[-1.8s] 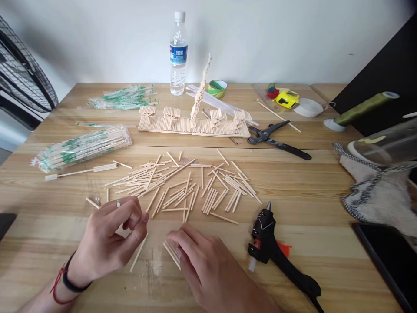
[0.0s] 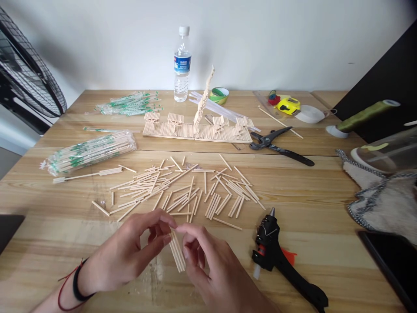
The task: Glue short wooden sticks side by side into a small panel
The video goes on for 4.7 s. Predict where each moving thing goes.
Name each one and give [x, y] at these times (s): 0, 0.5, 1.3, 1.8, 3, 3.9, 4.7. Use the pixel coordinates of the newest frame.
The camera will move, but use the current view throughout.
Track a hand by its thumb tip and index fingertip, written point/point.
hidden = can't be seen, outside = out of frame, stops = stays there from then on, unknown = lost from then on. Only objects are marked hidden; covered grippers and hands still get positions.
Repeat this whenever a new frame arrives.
small panel of wooden sticks: [177, 250] [176, 247] [168, 246] [171, 262] stops
left hand: [171, 232]/[177, 236] [168, 230]/[175, 235] [165, 223]/[172, 230] [170, 239]/[180, 245] [145, 180]/[141, 175] [178, 226]/[173, 227] [165, 208]/[165, 217]
right hand: [192, 248]/[176, 233] [193, 237]/[183, 233] [191, 239]/[180, 243] [192, 234]/[184, 240] [195, 234]/[188, 238] [191, 224]/[189, 224] [184, 221]/[183, 223]

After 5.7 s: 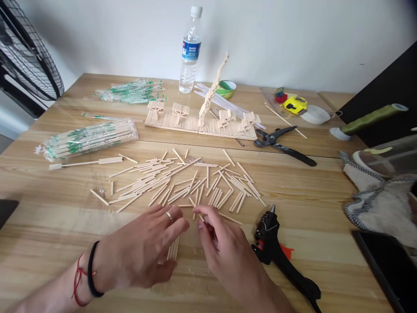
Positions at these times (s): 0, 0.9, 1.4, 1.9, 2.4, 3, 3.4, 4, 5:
small panel of wooden sticks: [173, 248] [176, 236] [177, 234] [178, 234] [178, 233] [175, 232] [175, 228] [177, 232] [180, 230]
short wooden stick: [201, 218] [181, 237] [181, 238] [187, 235] stops
black hot glue gun: [270, 243] [270, 243] [270, 243] [270, 243] [261, 237] [268, 207] [244, 227] [235, 250] [228, 265]
left hand: [171, 253]/[187, 236] [169, 245]/[179, 236] [173, 251]/[181, 229] [179, 251]/[184, 224] [180, 248]/[186, 222] [171, 245]/[180, 223] [169, 242]/[182, 215] [166, 240]/[189, 218] [168, 243]/[187, 216]
right hand: [202, 221]/[191, 216] [193, 241]/[186, 238] [190, 231]/[185, 236] [285, 247]/[286, 234] [266, 254]/[265, 240] [249, 210]/[254, 217] [232, 235]/[237, 244] [220, 259]/[233, 269] [210, 278]/[229, 276]

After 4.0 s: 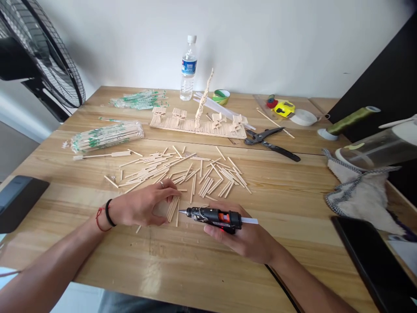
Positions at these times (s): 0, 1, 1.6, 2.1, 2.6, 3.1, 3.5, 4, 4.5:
small panel of wooden sticks: [173, 209] [176, 208] [176, 208] [176, 209] [176, 211] [176, 213] [176, 213] [177, 215] [180, 215]
black hot glue gun: [217, 218] [210, 227] [211, 227] [213, 224] [214, 220] [215, 215] [216, 212] [222, 203] hidden
left hand: [165, 216]/[183, 199] [166, 219]/[182, 197] [167, 221]/[182, 198] [167, 222]/[183, 199] [167, 223]/[182, 201] [167, 225]/[180, 204] [165, 223]/[179, 204] [168, 225]/[180, 206] [174, 222]/[183, 207]
right hand: [204, 224]/[216, 233] [195, 236]/[213, 240] [197, 234]/[215, 238] [199, 230]/[215, 236] [201, 223]/[217, 232] [201, 217]/[212, 228] [203, 214]/[214, 225] [210, 203]/[221, 216] unknown

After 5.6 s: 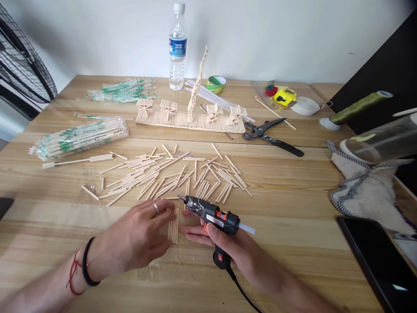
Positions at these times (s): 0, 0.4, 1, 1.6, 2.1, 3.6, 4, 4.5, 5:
black hot glue gun: [214, 217] [215, 216] [216, 217] [217, 214] [235, 201] [219, 224] stops
left hand: [168, 235]/[179, 226] [168, 233]/[177, 227] [170, 234]/[175, 225] [168, 233]/[176, 227] [166, 238]/[170, 230] [169, 243]/[176, 228] stops
right hand: [206, 220]/[185, 210] [207, 219]/[185, 210] [207, 220]/[186, 211] [210, 217]/[188, 214] [221, 205]/[211, 217] [210, 227]/[208, 228] [210, 228]/[208, 230] [210, 227]/[207, 228] [209, 228]/[205, 227]

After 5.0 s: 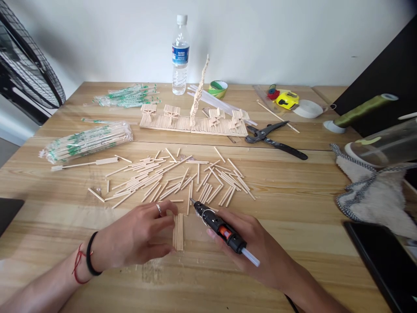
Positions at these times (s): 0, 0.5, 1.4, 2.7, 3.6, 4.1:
right hand: [213, 231]/[209, 230] [211, 231]/[201, 222] [211, 236]/[200, 230] [213, 238]/[198, 228] [214, 239]/[196, 225] [215, 239]/[196, 224]

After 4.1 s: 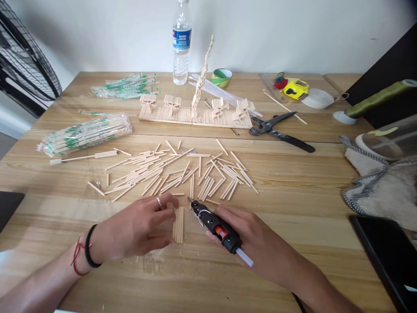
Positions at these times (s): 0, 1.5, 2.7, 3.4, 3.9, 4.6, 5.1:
right hand: [216, 232]/[197, 217] [215, 231]/[197, 218] [215, 232]/[202, 225] stops

